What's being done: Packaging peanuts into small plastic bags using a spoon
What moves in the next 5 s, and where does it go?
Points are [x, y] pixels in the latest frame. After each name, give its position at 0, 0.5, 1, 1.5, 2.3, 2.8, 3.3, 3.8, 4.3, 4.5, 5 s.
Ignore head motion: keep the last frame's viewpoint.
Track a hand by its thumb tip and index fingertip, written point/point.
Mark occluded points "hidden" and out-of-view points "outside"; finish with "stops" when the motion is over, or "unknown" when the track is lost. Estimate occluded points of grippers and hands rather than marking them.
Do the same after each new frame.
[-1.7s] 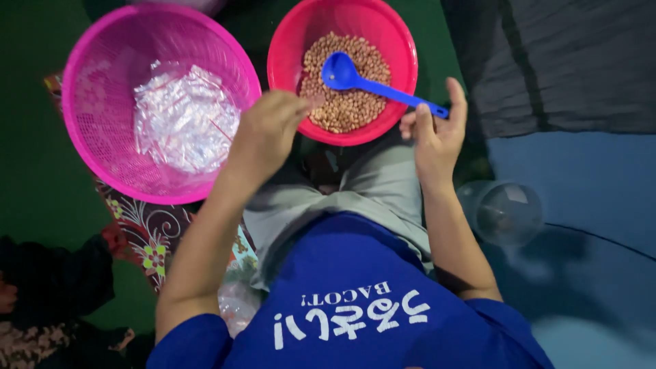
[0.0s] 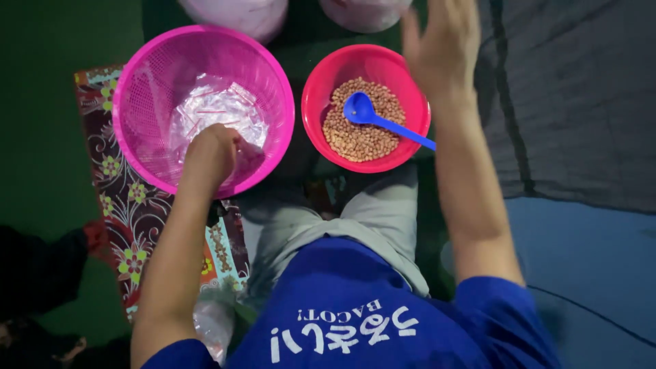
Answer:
blue plastic spoon: [383, 123] [383, 123] [383, 123] [383, 123] [383, 123] [383, 123] [383, 123] [383, 123] [395, 123] [391, 109] [375, 113]
small clear zip bag: hidden [190, 107] [271, 142] [320, 166] [324, 178] [327, 171] [335, 182] [344, 196] [328, 170] [330, 175] [320, 174]
left hand: [225, 145]/[236, 149] [204, 107]/[206, 102] [264, 142]/[271, 130] [311, 172]/[311, 163] [339, 193]/[333, 184] [335, 186]/[335, 182] [338, 193]/[335, 190] [340, 209]/[337, 209] [326, 181]/[322, 179] [324, 183]/[321, 182] [312, 178]/[311, 173]
right hand: [414, 14]/outside [341, 145]/[341, 139] [274, 156]/[280, 126] [342, 161]/[345, 158] [334, 192]/[343, 177] [338, 188]/[342, 184] [344, 184]/[344, 185] [355, 199]/[354, 195] [425, 146]/[445, 131] [424, 121]/[431, 114] [394, 130]/[391, 123]

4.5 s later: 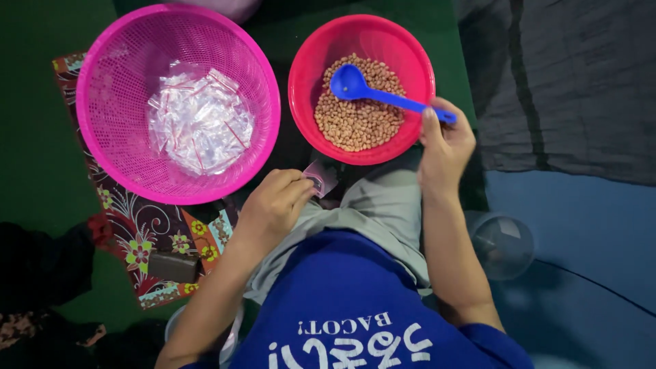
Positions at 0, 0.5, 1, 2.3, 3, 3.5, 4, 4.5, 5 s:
blue plastic spoon: [387, 97] [368, 105] [386, 125] [396, 110] [371, 104] stops
small clear zip bag: [321, 177] [310, 179] [306, 134] [330, 108] [337, 205] [375, 162] hidden hidden hidden
left hand: [315, 187]/[312, 185] [301, 184]/[300, 178] [300, 129]/[296, 129] [324, 113]/[318, 103] [332, 195]/[335, 191] [331, 215]/[324, 187] [309, 237]/[310, 223] [211, 126]/[204, 108] [179, 105]/[178, 104]
right hand: [424, 111]/[432, 102] [390, 126]/[386, 119] [436, 127]/[424, 123] [438, 134]/[432, 125] [342, 201]/[343, 194] [399, 147]/[396, 148] outside [344, 215]/[342, 213] [329, 214]/[327, 211]

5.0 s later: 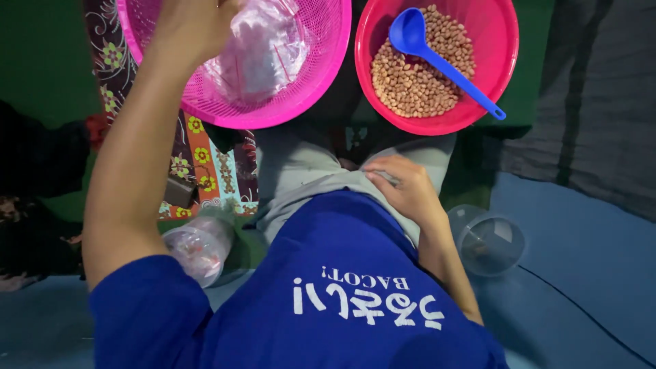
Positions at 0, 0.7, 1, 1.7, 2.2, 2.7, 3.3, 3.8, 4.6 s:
blue plastic spoon: [443, 65] [443, 65] [443, 65] [443, 65] [443, 65] [443, 65] [443, 65] [443, 65] [425, 80]
small clear zip bag: hidden hidden hidden [346, 158] [368, 154] [358, 150] [363, 159] [366, 169] [357, 154]
left hand: [234, 9]/[231, 7] [235, 7]/[233, 6] [246, 26]/[207, 26] [353, 174]/[352, 135] [355, 154]/[357, 143] [362, 168]/[364, 156] [351, 168]/[358, 171] [364, 180]/[361, 178] [354, 163]/[352, 157]
right hand: [367, 173]/[366, 169] [359, 167]/[358, 164] [356, 168]/[354, 165] [360, 163]/[363, 161] [385, 155]/[397, 162] [362, 163]/[369, 157] [373, 165]/[376, 159] [471, 126]/[503, 122] [444, 108]/[438, 94]

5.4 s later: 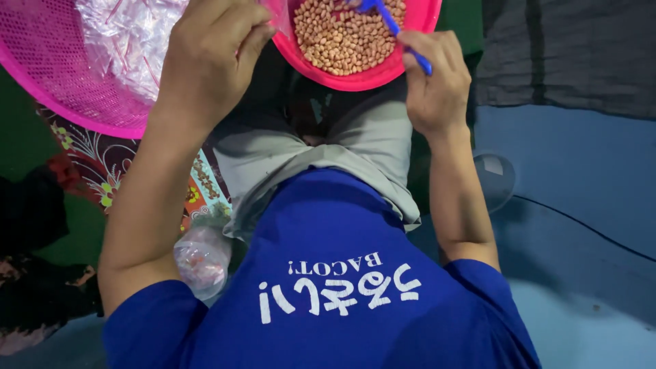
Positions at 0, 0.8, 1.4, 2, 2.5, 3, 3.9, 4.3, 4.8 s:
blue plastic spoon: [392, 25] [423, 17] [396, 18] [397, 25] stops
small clear zip bag: [278, 16] [287, 7] [293, 1] outside [337, 104] [334, 127] hidden hidden hidden
small clear zip bag: hidden hidden hidden hidden hidden hidden hidden [276, 119] [309, 115]
right hand: [411, 54]/[402, 36] [486, 59]/[473, 37] [436, 68]/[430, 47] [452, 59]/[509, 35] [342, 96]/[348, 89] [338, 118]/[341, 120] outside [270, 139]/[277, 64] [322, 112]/[325, 102]

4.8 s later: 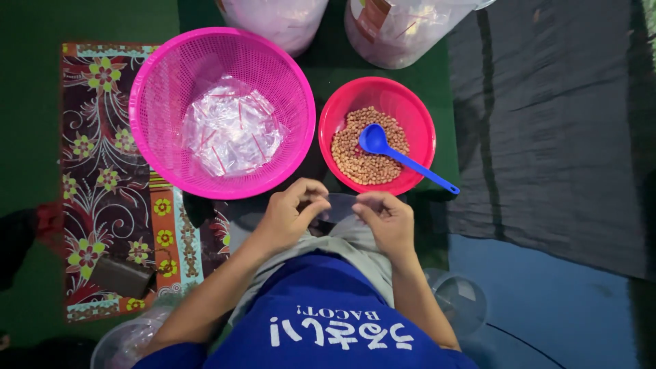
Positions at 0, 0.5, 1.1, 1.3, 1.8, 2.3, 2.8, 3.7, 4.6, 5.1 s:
blue plastic spoon: [404, 160] [404, 160] [404, 160] [404, 160] [404, 160] [404, 160] [392, 163] [432, 162] [420, 166] [405, 166]
small clear zip bag: [341, 206] [341, 217] [342, 205] [346, 208] [339, 210] [340, 225] [324, 225] [351, 145] [355, 147] [358, 149]
left hand: [330, 204]/[324, 194] [341, 222]/[337, 224] [335, 216]/[332, 213] [338, 219]/[336, 218] [331, 222]/[336, 224] [337, 234]/[331, 234] [314, 237]/[317, 231] [347, 143]/[341, 144] unknown
right hand: [349, 207]/[353, 200] [342, 221]/[349, 207] [340, 214]/[357, 217] [335, 219]/[344, 214] [347, 218]/[347, 214] [418, 205]/[430, 197] [397, 169]/[396, 159] [457, 182]/[451, 171] [426, 192]/[424, 179] [433, 186]/[418, 190]

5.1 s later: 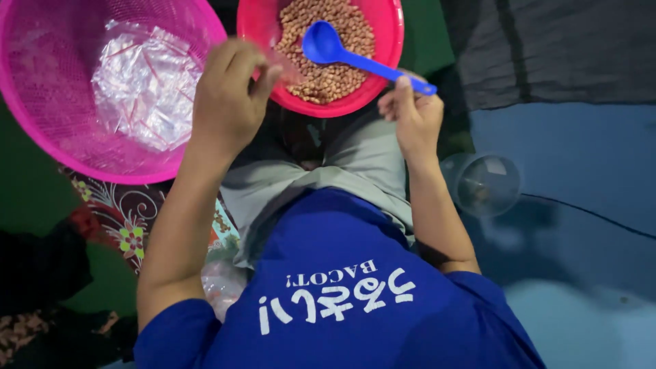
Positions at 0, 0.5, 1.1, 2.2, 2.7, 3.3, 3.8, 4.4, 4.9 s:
blue plastic spoon: [365, 64] [344, 62] stops
small clear zip bag: [284, 68] [318, 142] [314, 149] hidden hidden hidden hidden hidden hidden
small clear zip bag: hidden hidden hidden hidden hidden hidden [285, 164] [299, 155] [300, 145]
left hand: [277, 68]/[265, 72] [312, 160]/[319, 141] [307, 161]/[306, 160] [218, 168]/[212, 155] unknown
right hand: [408, 78]/[392, 89] [314, 156]/[321, 132] [312, 157]/[318, 161] [337, 74]/[343, 49] [333, 172]/[326, 161] [289, 175]/[284, 152] [300, 156]/[299, 153] [305, 159]/[316, 153] [311, 157]/[317, 140]

